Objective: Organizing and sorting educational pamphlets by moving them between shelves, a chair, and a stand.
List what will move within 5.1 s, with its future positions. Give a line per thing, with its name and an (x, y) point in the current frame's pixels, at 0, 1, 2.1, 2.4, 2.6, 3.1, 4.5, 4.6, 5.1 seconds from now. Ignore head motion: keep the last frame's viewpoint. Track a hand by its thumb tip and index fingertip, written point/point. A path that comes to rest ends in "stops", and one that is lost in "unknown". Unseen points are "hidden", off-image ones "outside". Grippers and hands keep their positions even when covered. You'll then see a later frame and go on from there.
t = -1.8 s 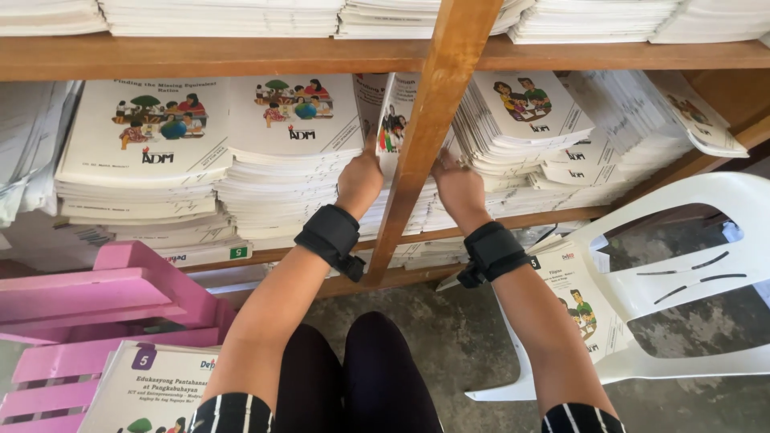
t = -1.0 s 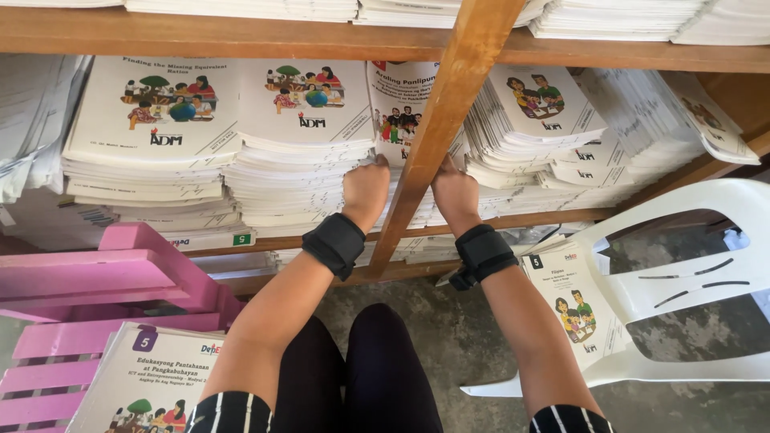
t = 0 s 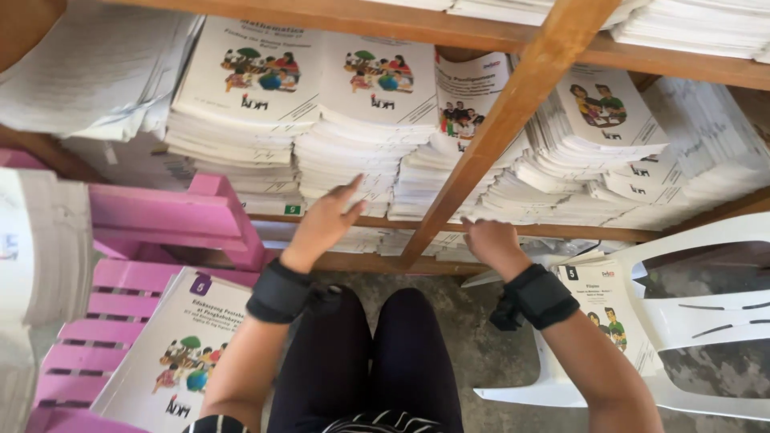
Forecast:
Araling Panlipunan 5 pamphlet: hidden outside outside outside outside outside (395, 41) (390, 46) (417, 114)
left hand: (364, 203)/(364, 174) (74, 344)/(42, 327) (72, 338)/(55, 315) (73, 337)/(66, 312) (83, 333)/(83, 313) (131, 316)/(104, 317) (411, 150)/(389, 136) (406, 149)/(386, 133) (420, 185)/(407, 171)
right hand: (462, 237)/(475, 232) (85, 240)/outside (54, 226)/(40, 238) (48, 233)/(70, 228) (90, 243)/(91, 239) (185, 269)/(157, 266) (561, 222)/(550, 208) (559, 224)/(549, 211) (547, 228)/(536, 219)

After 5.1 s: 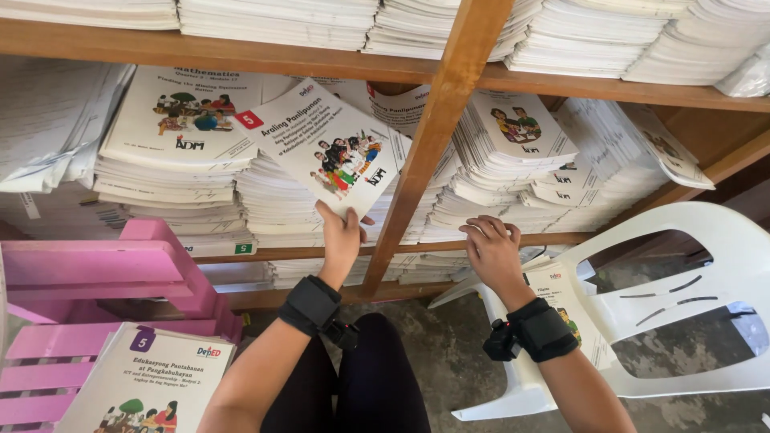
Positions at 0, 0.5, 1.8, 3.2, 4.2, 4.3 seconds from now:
Araling Panlipunan 5 pamphlet: (325, 144) (393, 128) (404, 125) (418, 118) stops
left hand: (350, 209)/(337, 197) (373, 158)/(361, 137) (388, 216)/(379, 190) (47, 400)/(4, 384) (24, 406)/outside (5, 409)/outside
right hand: (471, 238)/(460, 231) (472, 233)/(462, 224) (432, 180)/(429, 162) outside outside outside

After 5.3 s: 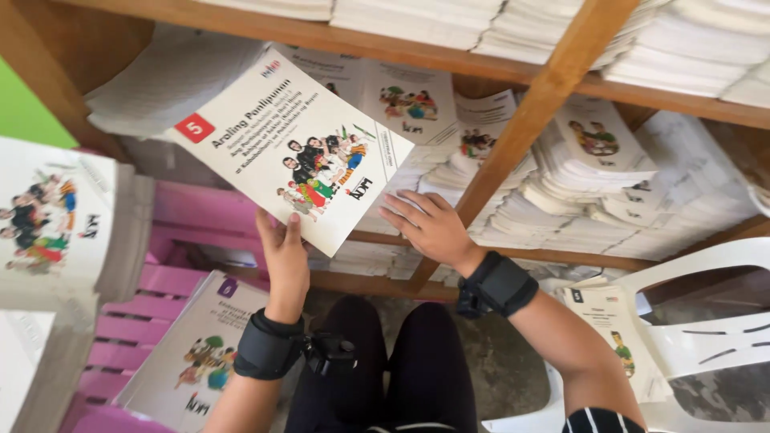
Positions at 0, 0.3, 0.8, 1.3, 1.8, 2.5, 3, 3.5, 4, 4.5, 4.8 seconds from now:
Araling Panlipunan 5 pamphlet: (295, 144) (357, 133) (427, 123) (497, 143) (496, 141) (490, 132) stops
Araling Panlipunan 5 pamphlet: (24, 216) (24, 216) (24, 216) (24, 216) (24, 216) (24, 216) (24, 216) (24, 216) (24, 216) (43, 210) (86, 218)
left hand: (290, 217)/(261, 204) (349, 174)/(331, 162) (428, 175)/(394, 143) (470, 163)/(466, 160) (472, 177)/(460, 175) (454, 193)/(460, 166) (380, 190)/(383, 203) (206, 287)/(199, 275) (198, 312)/(175, 298) (193, 315)/(163, 301) (172, 308)/(160, 299)
right hand: (396, 222)/(378, 207) (476, 224)/(460, 216) (534, 238)/(518, 228) (550, 218)/(540, 206) (502, 199)/(498, 196) (498, 212)/(497, 184) (475, 247)/(478, 239) (286, 235)/(267, 228) (149, 241)/(92, 238) (164, 239)/(119, 240) (194, 235)/(156, 240)

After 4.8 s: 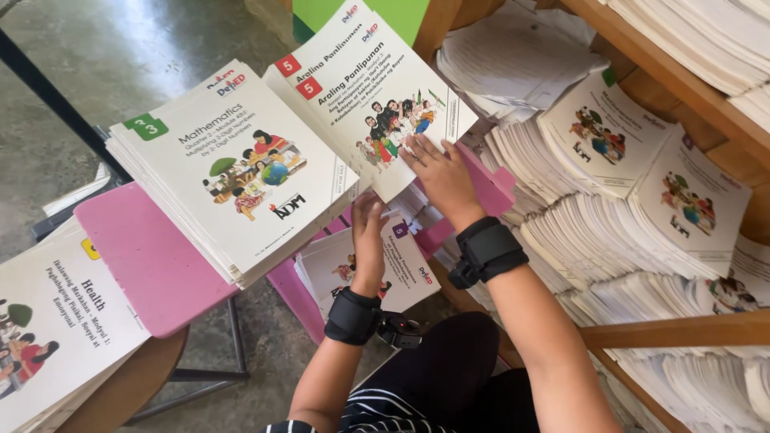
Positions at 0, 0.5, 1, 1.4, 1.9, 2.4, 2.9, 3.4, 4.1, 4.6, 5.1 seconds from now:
Araling Panlipunan 5 pamphlet: (383, 106) (429, 158) (479, 157) (618, 185) (721, 254) (743, 299) (742, 299) (740, 298) (742, 297) outside outside
left hand: (376, 205)/(369, 192) (424, 221)/(394, 203) (479, 222)/(445, 200) (589, 228)/(578, 204) (667, 257)/(668, 246) (704, 284)/(701, 273) (728, 298)/(719, 266) (702, 297)/(707, 272) (721, 300)/(716, 268) (675, 298)/(676, 269) (515, 233)/(516, 219)
right hand: (422, 168)/(399, 152) (463, 239)/(441, 215) (557, 293)/(557, 268) (639, 358)/(646, 332) (691, 409)/(700, 385) (709, 416)/(717, 395) (702, 357)/(713, 348) (702, 355)/(718, 343) (699, 355)/(715, 344) (705, 359)/(718, 347) (611, 359)/(610, 347)

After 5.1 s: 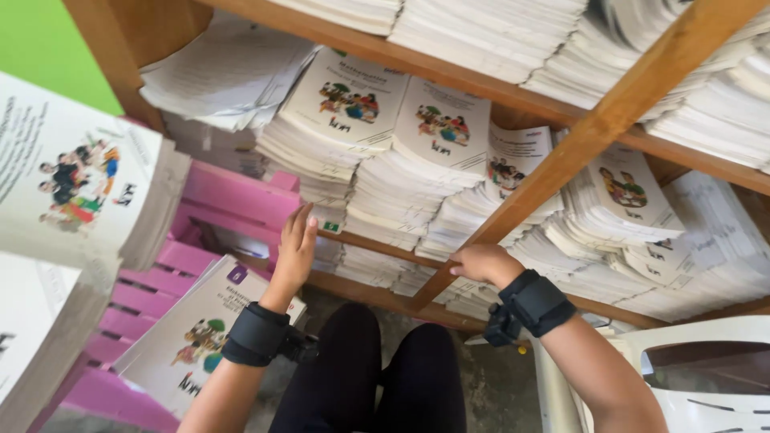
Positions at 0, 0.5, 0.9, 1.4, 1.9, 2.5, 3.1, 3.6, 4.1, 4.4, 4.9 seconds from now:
Araling Panlipunan 5 pamphlet: (51, 166) (51, 166) (51, 166) (73, 159) (150, 180) (295, 146) (454, 137) (531, 167) stops
left hand: (313, 220)/(313, 205) (198, 244)/(192, 226) (186, 254)/(174, 238) (184, 255)/(165, 239) (188, 256)/(181, 251) (316, 218)/(292, 208) (448, 178)/(440, 162) (504, 178)/(503, 164) (498, 185)/(502, 166) (504, 187)/(500, 186) (509, 207)/(498, 194)
right hand: (453, 270)/(452, 259) (246, 229)/(234, 222) (168, 226)/(106, 202) (166, 206)/(131, 197) (237, 221)/(211, 225) (383, 227)/(355, 210) (526, 267)/(512, 245) (573, 276)/(561, 256) (571, 234)/(572, 210) (565, 226)/(581, 203) (565, 225)/(578, 203)

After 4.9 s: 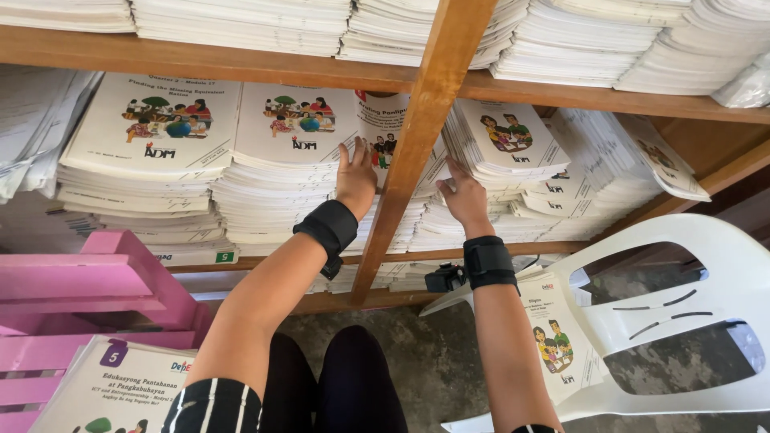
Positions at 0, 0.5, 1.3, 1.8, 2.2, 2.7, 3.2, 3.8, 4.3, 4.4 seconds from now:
Araling Panlipunan 5 pamphlet: (385, 135) (385, 133) (389, 119) stops
Araling Panlipunan 5 pamphlet: outside outside outside outside outside outside outside outside (20, 259) (52, 240)
left hand: (376, 185)/(363, 173) (360, 182)/(361, 172) (298, 231)/(273, 191) (53, 342)/(8, 331) outside outside outside outside (51, 384)/(21, 371) (76, 368)/(44, 355)
right hand: (439, 185)/(446, 158) (441, 173)/(441, 164) (444, 175)/(451, 149) (406, 240)/(419, 220) (206, 308)/(194, 290) outside outside outside (92, 353)/(43, 355) (122, 340)/(66, 343)

